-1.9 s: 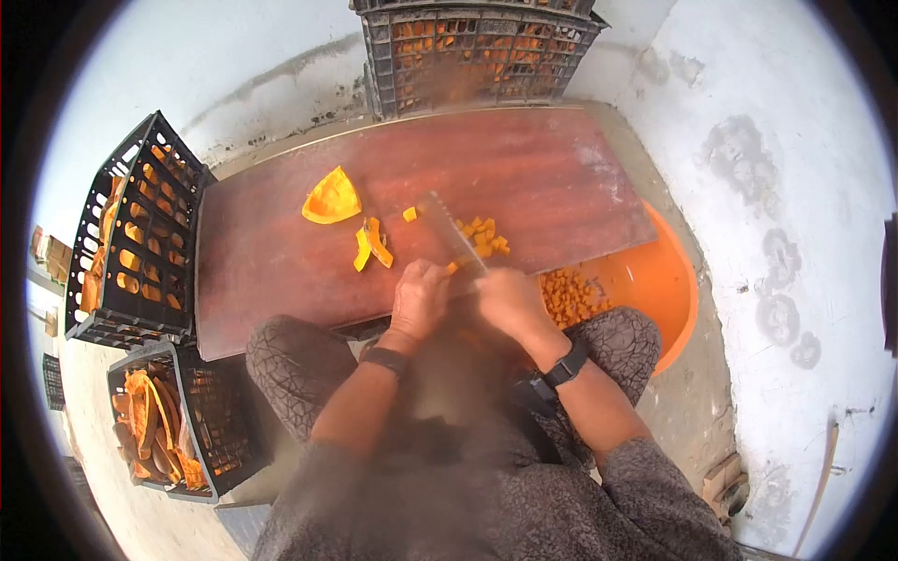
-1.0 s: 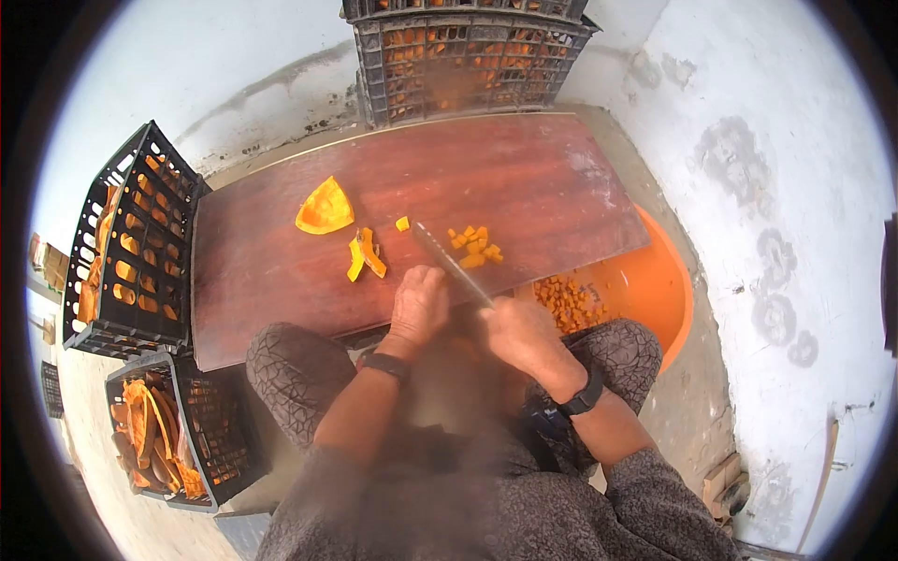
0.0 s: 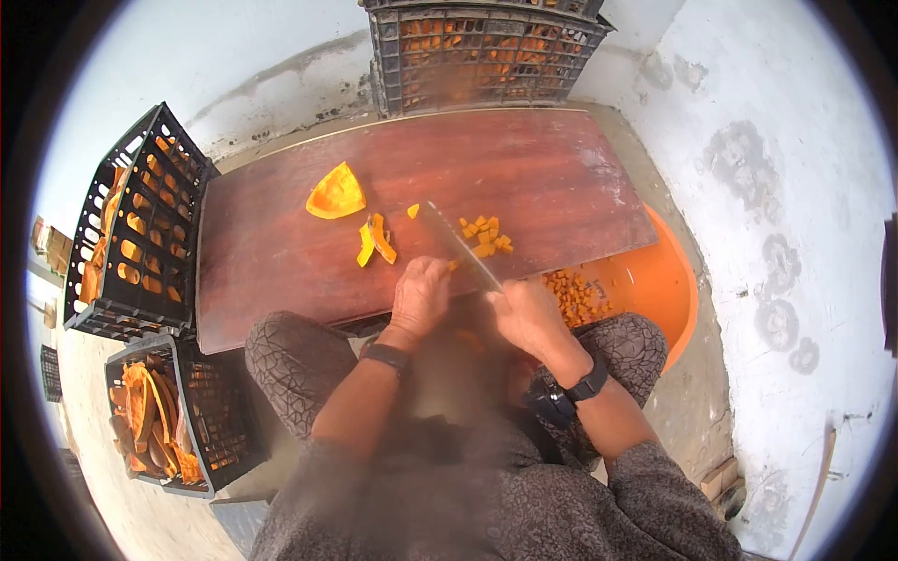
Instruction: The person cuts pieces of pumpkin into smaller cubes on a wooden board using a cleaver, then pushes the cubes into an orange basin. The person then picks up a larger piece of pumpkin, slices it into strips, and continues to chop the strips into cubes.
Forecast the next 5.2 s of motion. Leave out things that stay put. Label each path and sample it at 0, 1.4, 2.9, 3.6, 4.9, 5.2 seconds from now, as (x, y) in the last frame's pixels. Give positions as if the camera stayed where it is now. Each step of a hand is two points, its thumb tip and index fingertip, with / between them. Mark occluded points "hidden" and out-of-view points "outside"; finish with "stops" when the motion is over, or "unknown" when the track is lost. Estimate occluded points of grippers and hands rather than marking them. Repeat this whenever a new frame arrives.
orange pumpkin strip: (382, 241) (382, 241) (382, 241) (380, 235) (417, 242) (420, 243)
left hand: (440, 276)/(446, 266) (439, 277)/(444, 270) (437, 276)/(446, 266) (383, 254)/(371, 233) (408, 264)/(411, 238) (414, 262)/(408, 244)
right hand: (494, 296)/(504, 306) (488, 286)/(494, 293) (477, 285)/(483, 294) (486, 302)/(494, 313) (495, 295)/(505, 303) (494, 295)/(506, 303)

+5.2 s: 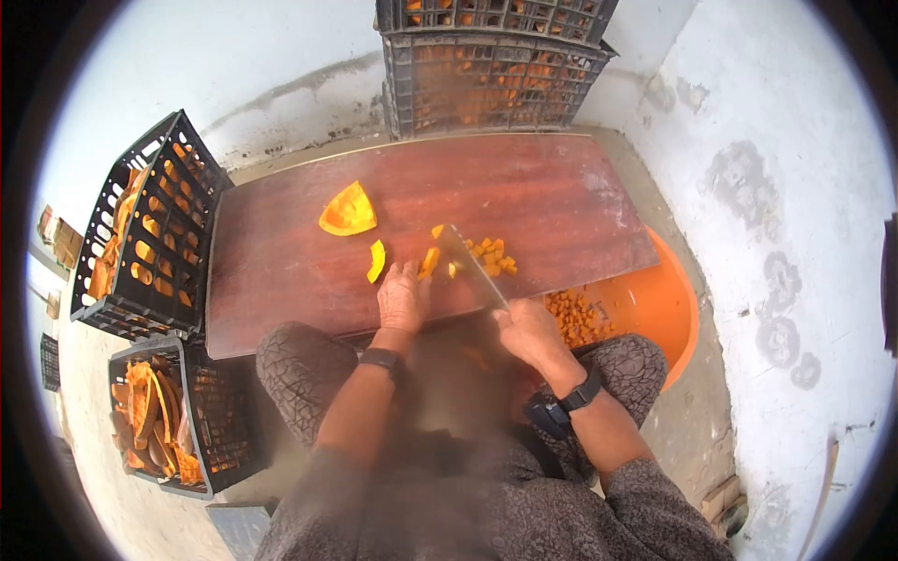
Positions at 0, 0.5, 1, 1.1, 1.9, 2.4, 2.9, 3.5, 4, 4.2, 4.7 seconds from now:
orange pumpkin strip: (428, 262) (417, 270) (433, 276) (439, 276) (454, 278) stops
left hand: (421, 280)/(416, 262) (410, 288)/(409, 277) (419, 291)/(419, 279) (425, 290)/(425, 278) (444, 290)/(445, 281) (446, 290)/(448, 280) (446, 288)/(447, 283) (449, 290)/(454, 282) stops

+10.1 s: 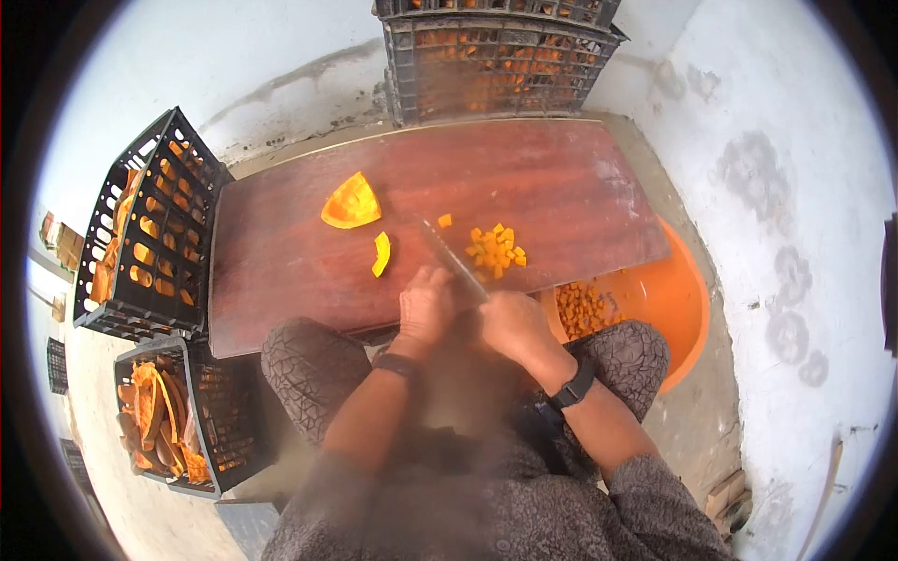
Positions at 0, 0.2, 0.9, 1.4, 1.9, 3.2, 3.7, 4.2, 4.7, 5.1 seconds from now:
steel cleaver: (453, 261) (461, 258) (462, 275) (466, 277) (459, 260) (480, 262) (479, 261) (477, 265) (469, 262) (466, 268)
curved yellow pumpkin strip: (382, 254) (382, 254) (382, 254) (382, 254) (382, 254) (387, 247) (408, 251) (438, 260) (447, 272) (443, 274)
left hand: (445, 284)/(446, 280) (445, 284)/(447, 277) (442, 285)/(445, 278) (445, 289)/(449, 284) (449, 291)/(455, 285) (399, 255)/(382, 246) (407, 261)/(393, 249) (434, 275)/(431, 263) (438, 287)/(438, 270) (437, 285)/(435, 273)
right hand: (489, 315)/(493, 319) (490, 305)/(499, 314) (495, 323)/(512, 329) (500, 326)/(513, 335) (487, 314)/(496, 318) (509, 311)/(523, 320) (506, 311)/(521, 318) (506, 309)/(519, 316) (500, 309)/(517, 317) (498, 317)/(513, 325)

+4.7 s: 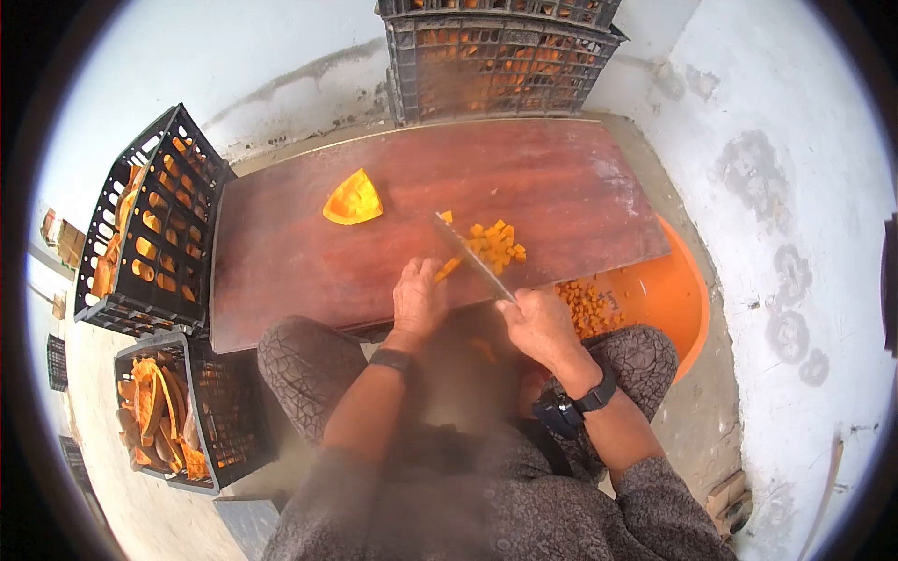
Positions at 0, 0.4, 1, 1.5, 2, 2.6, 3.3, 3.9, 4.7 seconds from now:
right hand: (500, 304)/(517, 312) (498, 311)/(513, 320) (498, 312)/(509, 319) (496, 297)/(503, 304) (500, 311)/(516, 317) (497, 316)/(509, 325) (490, 299)/(495, 305) (494, 309)/(508, 314) (491, 316)/(498, 320)

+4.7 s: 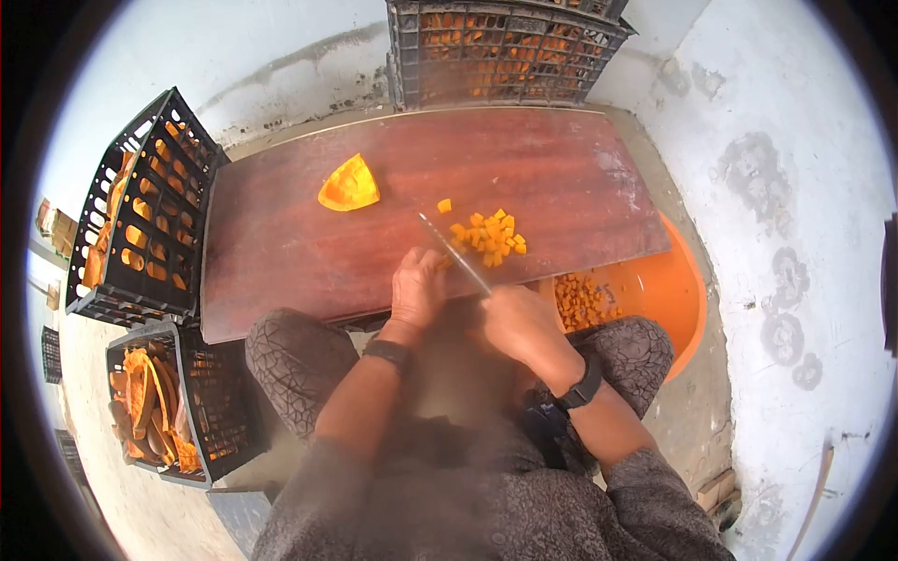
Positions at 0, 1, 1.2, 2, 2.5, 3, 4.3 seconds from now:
steel cleaver: (455, 252) (466, 256) (461, 258) (459, 257) (447, 244) (508, 217) (526, 253)
single pumpkin cube: (445, 205) (445, 205) (445, 205) (445, 205) (445, 205) (445, 205) (484, 213)
left hand: (438, 268)/(438, 263) (442, 271)/(443, 265) (444, 270)/(444, 265) (437, 272)/(442, 265) (441, 273)/(447, 268) (447, 261)/(448, 240) (475, 220)/(467, 199)
right hand: (490, 309)/(498, 313) (498, 308)/(509, 318) (497, 310)/(508, 321) (490, 312)/(503, 318) (479, 303)/(483, 305) (519, 271)/(523, 291) (531, 288)/(520, 295)

